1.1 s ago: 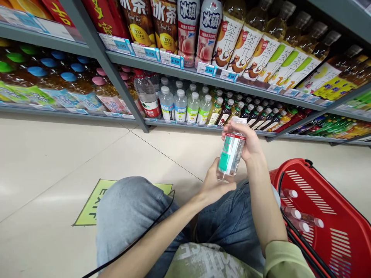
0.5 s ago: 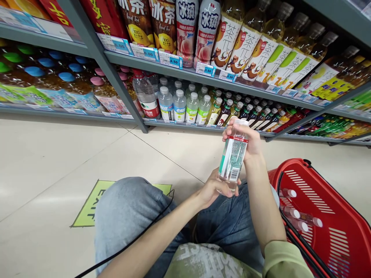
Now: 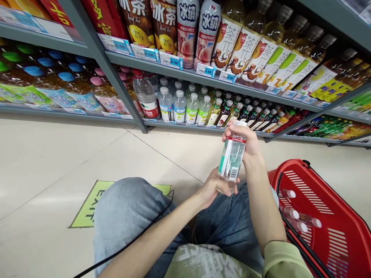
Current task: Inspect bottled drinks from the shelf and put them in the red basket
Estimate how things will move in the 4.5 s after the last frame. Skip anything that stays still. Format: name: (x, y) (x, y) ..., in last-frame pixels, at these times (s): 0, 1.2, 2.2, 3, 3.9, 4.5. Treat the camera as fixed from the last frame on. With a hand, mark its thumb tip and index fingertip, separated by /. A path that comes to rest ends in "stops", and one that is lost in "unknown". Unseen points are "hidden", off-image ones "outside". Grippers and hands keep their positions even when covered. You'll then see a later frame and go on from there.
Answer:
clear bottle with green and white label: (232, 157) (231, 157) (230, 154) (224, 158) (224, 162) (226, 157)
left hand: (229, 192)/(237, 178) (226, 192)/(235, 172) (236, 186)/(231, 172) (231, 180)/(223, 172) (233, 184)/(225, 176) (235, 185)/(228, 175)
right hand: (230, 127)/(231, 125) (228, 129)/(229, 127) (225, 130)/(228, 126) (215, 140)/(218, 134) (215, 146)/(217, 138) (219, 138)/(222, 131)

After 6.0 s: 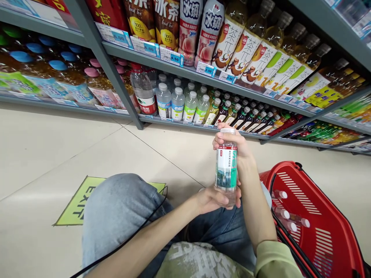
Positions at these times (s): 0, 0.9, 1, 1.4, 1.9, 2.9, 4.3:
clear bottle with green and white label: (227, 166) (225, 159) (225, 159) (225, 159) (226, 159) (215, 160) (223, 155)
left hand: (227, 205)/(241, 186) (237, 183)/(226, 172) (237, 183)/(226, 172) (235, 182)/(227, 171) (235, 182)/(228, 171) (206, 177)/(226, 176) (236, 183)/(228, 172)
right hand: (218, 135)/(220, 129) (218, 131)/(224, 126) (217, 131)/(223, 126) (217, 130)/(224, 126) (219, 129)/(226, 126) (221, 126)/(217, 126) (223, 131)/(221, 117)

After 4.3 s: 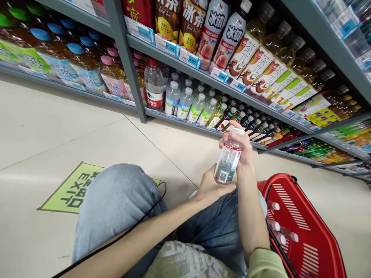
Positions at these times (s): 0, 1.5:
left hand: (237, 186)/(230, 175) (221, 172)/(218, 154)
right hand: (232, 135)/(231, 122) (253, 125)/(248, 130)

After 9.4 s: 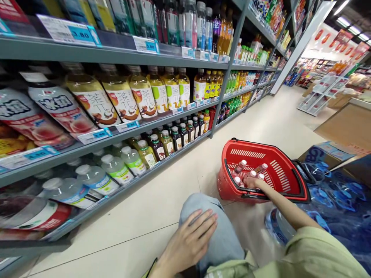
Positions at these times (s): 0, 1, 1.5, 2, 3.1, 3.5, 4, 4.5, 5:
clear bottle with pink and white label: (250, 181) (256, 172) (253, 166) (246, 155) (140, 199) (142, 203) (145, 203) (149, 202) (150, 203)
right hand: (239, 183)/(240, 181) (254, 170)/(255, 169) unknown

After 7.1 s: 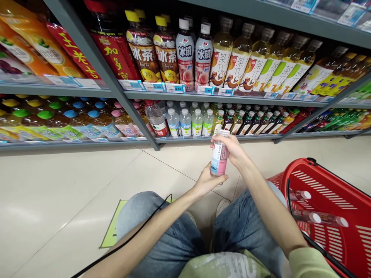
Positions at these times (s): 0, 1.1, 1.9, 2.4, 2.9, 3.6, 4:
clear bottle with pink and white label: (220, 156) (220, 155) (231, 161) (218, 159) stops
left hand: (231, 176)/(221, 169) (229, 175)/(221, 168) (235, 187)/(232, 171) (231, 177)/(223, 172) (232, 176)/(223, 171) (233, 182)/(222, 174) (232, 182)/(222, 174)
right hand: (213, 137)/(214, 139) (214, 136)/(216, 136) (235, 137)/(231, 125) (210, 138)/(212, 133) stops

